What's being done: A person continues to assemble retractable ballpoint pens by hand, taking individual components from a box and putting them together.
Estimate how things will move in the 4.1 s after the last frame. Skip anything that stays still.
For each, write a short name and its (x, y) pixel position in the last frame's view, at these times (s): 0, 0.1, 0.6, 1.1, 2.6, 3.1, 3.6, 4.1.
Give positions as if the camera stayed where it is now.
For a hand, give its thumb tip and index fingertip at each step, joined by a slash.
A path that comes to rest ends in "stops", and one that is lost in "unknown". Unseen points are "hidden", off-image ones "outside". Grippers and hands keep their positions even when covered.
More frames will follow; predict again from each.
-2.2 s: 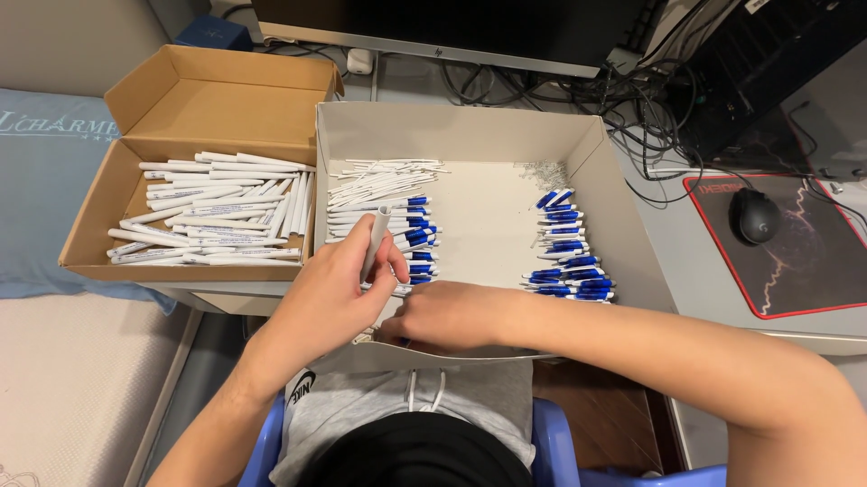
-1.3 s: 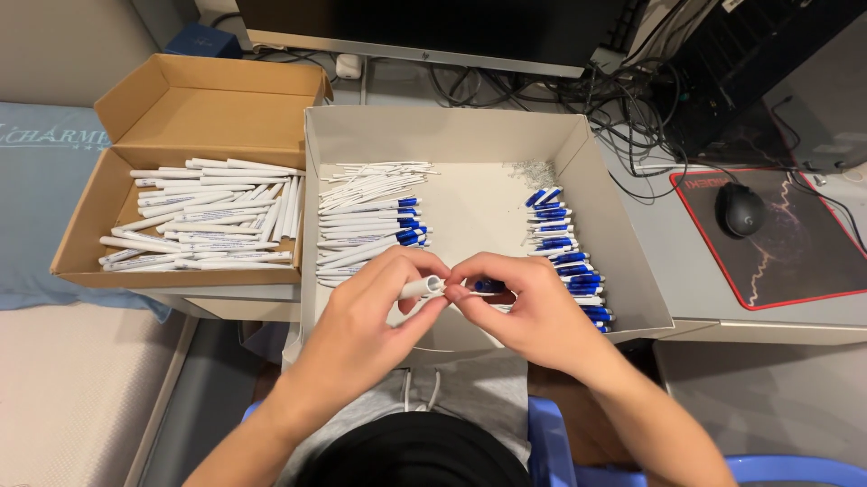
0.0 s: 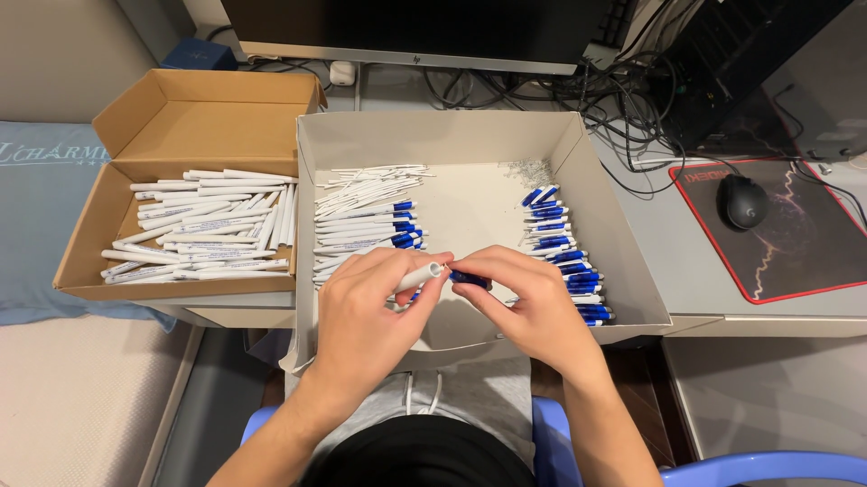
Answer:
white pen barrel: (417, 277) (420, 280) (442, 297) (454, 310) (401, 247) (415, 267) (427, 264) (428, 266)
left hand: (438, 270)/(407, 310) (430, 270)/(402, 317) (434, 284)/(419, 308) (426, 295)/(430, 296) (405, 259)/(403, 247) (405, 275)/(415, 265) (410, 270)/(423, 260) (412, 271)/(428, 260)
right hand: (457, 285)/(441, 272) (457, 284)/(441, 271) (465, 280)/(451, 260) (462, 284)/(447, 267) (464, 275)/(458, 257) (456, 283)/(449, 268) (458, 274)/(449, 259) (455, 272)/(448, 257)

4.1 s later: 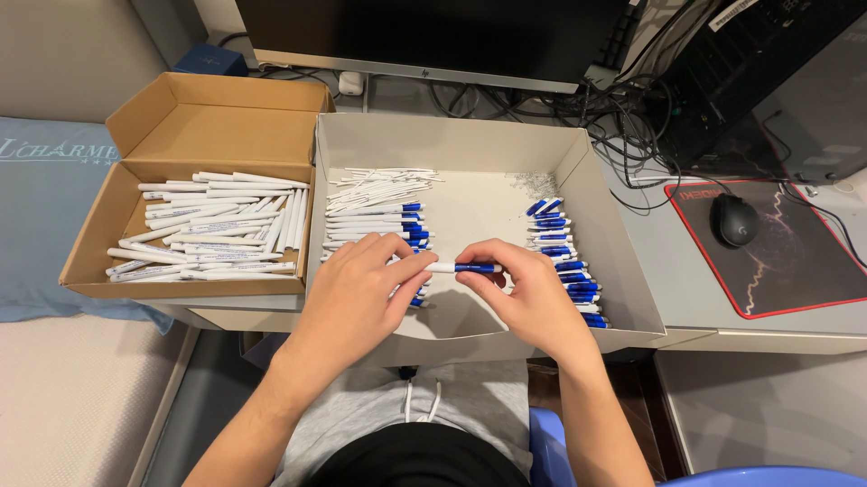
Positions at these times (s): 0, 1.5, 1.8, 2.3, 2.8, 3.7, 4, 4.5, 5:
left hand: (421, 273)/(436, 262) (442, 285)/(452, 259) (437, 278)/(444, 261) (439, 281)/(445, 264) (446, 286)/(449, 264) (446, 285)/(446, 273) (450, 291)/(451, 269) (451, 289)/(453, 270) (450, 284)/(449, 277)
right hand: (462, 275)/(456, 260) (480, 262)/(472, 290) (475, 276)/(462, 259) (480, 267)/(466, 288) (477, 276)/(469, 292) (474, 291)/(466, 261) (479, 277)/(467, 288) (478, 282)/(465, 273) (479, 287)/(468, 275)

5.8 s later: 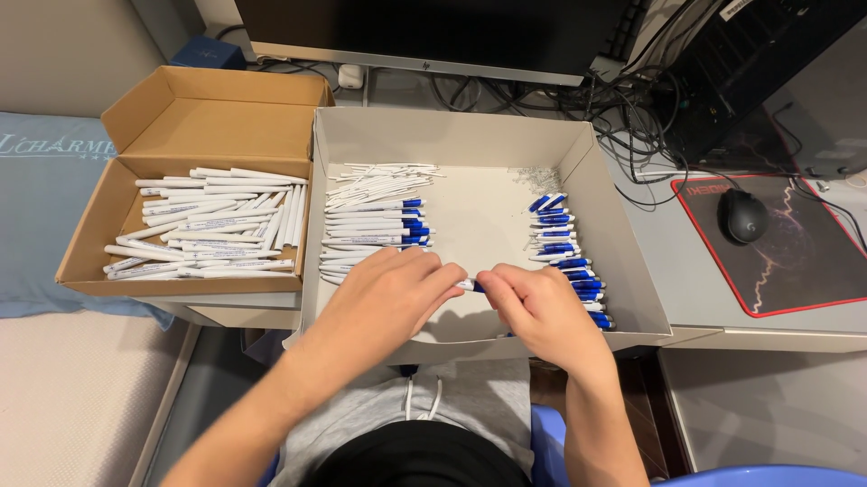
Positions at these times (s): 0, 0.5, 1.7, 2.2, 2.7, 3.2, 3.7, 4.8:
white pen barrel: (462, 284) (405, 233) hidden hidden hidden hidden hidden hidden
blue pen top with white clip: (478, 285) (429, 232) hidden hidden hidden hidden hidden hidden
small brass-colored pen part: hidden hidden hidden hidden (450, 269) (465, 276) hidden (474, 266)
left hand: (456, 287)/(453, 284) (400, 235)/(396, 229) (351, 322)/(356, 328) (362, 321)/(359, 329) (440, 264)/(447, 266) (451, 261)/(451, 248) (236, 208)/(242, 211) (239, 204)/(234, 201)
right hand: (489, 272)/(497, 315) (521, 267)/(505, 299) (534, 273)/(522, 293) (532, 273)/(521, 294) (511, 275)/(502, 265) (477, 280)/(463, 273) (500, 278)/(494, 277) (452, 221)/(462, 231)

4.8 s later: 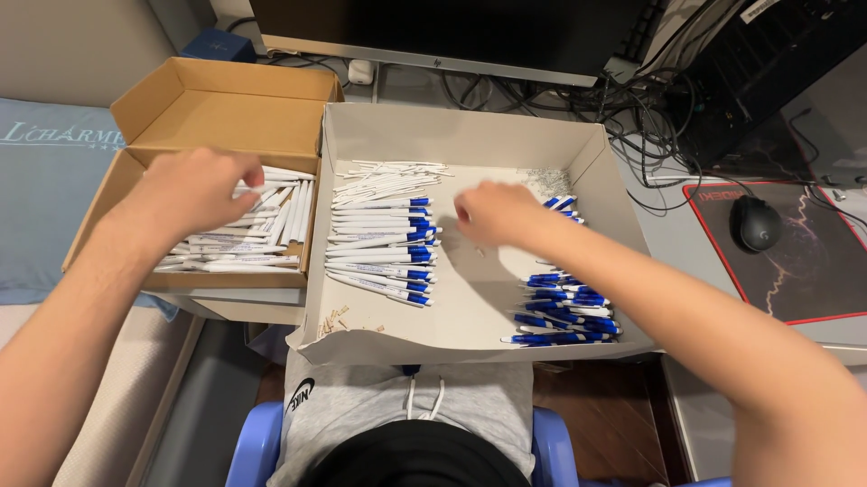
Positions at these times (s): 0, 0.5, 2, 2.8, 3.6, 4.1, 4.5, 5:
white pen barrel: (247, 191) (295, 169) (398, 265) (403, 301) (406, 288) (406, 289) (421, 292) (431, 286)
thin white ink refill: hidden hidden (449, 240) (458, 272) (464, 269) (462, 272) (465, 279) (482, 273)
tiny metal spring: hidden hidden hidden hidden (505, 264) (502, 267) (491, 277) hidden
left hand: (252, 192)/(247, 189) (291, 179)/(290, 168) (390, 274)/(401, 259) (401, 297)/(418, 291) (410, 286)/(426, 280) (407, 286)/(423, 281) (420, 293)/(439, 285) (432, 287)/(448, 284)
right hand: (463, 216)/(472, 226) (421, 161)/(425, 170) (531, 236)/(535, 237) (534, 230)/(531, 227) (518, 268)/(512, 259) (514, 270)/(507, 260) (501, 277)/(493, 273) (511, 271)/(501, 271)

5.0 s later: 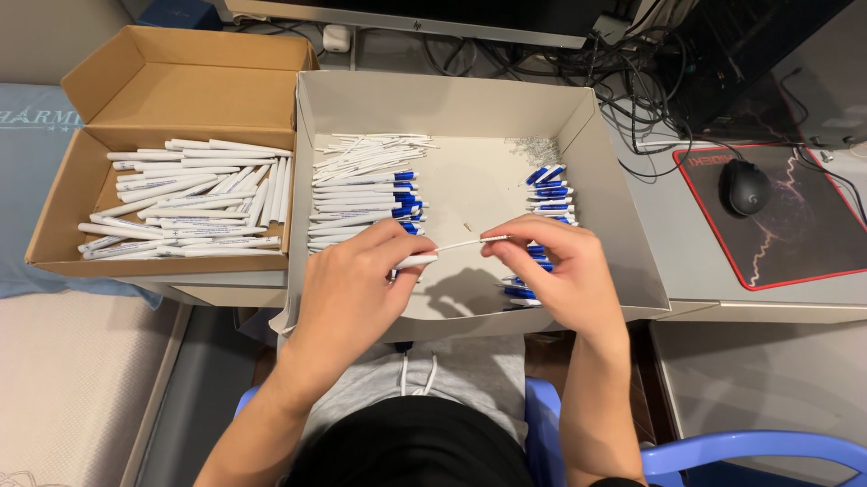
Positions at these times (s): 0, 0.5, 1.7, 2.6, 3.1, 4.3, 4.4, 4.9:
white pen barrel: (413, 261) (403, 215) (413, 265) (363, 237) (370, 237) (382, 210) (388, 210) (407, 191)
blue pen top with white clip: hidden hidden hidden hidden (533, 177) (473, 173) (459, 201) (436, 233)
left hand: (415, 261)/(431, 258) (405, 231)/(442, 202) (401, 278)/(420, 257) (369, 271)/(376, 263) (376, 270)/(378, 261) (382, 247)/(390, 253) (387, 249)/(391, 248) (434, 254)/(405, 230)
right hand: (494, 242)/(484, 242) (552, 196)/(537, 192) (510, 247)/(441, 223) (475, 203)/(484, 215) (551, 183)/(551, 191) (475, 185)/(474, 192) (459, 204)/(455, 214) (442, 232)/(432, 245)

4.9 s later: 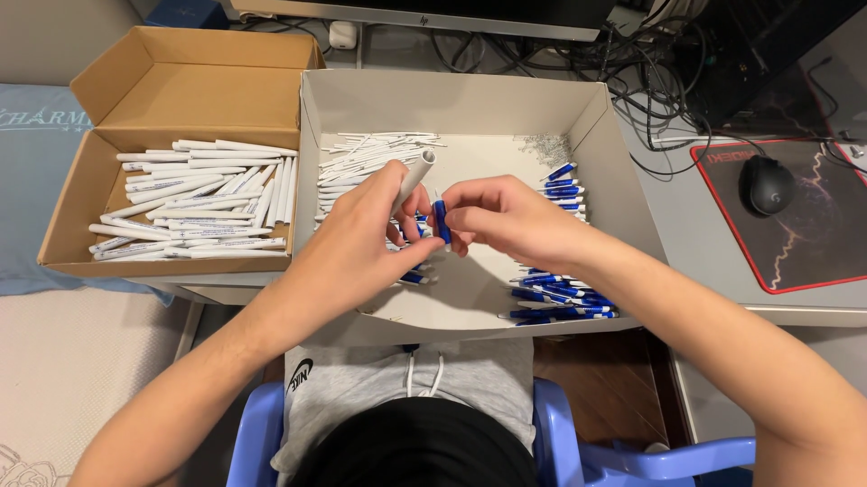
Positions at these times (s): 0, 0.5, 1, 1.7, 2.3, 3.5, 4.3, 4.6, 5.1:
white pen barrel: (412, 180) (431, 189) (400, 192) (408, 198) (386, 191) (426, 238) (436, 249) (437, 255) (431, 252)
blue pen top with white clip: (442, 223) (441, 217) (454, 211) (442, 226) (440, 230) (488, 235) (478, 245) stops
left hand: (439, 244)/(410, 219) (430, 230)/(404, 216) (418, 220)/(401, 215) (424, 215)/(399, 231) (426, 224)/(384, 234) (409, 249)/(421, 238) (418, 258)/(431, 248) (419, 264)/(430, 253) (413, 259)/(424, 252)
right hand: (448, 222)/(438, 235) (446, 206)/(411, 216) (454, 210)/(445, 220) (442, 240)/(433, 236) (440, 245)/(431, 237) (494, 242)/(480, 219) (479, 252)/(464, 233) (472, 257)/(455, 241) (478, 269)/(466, 231)

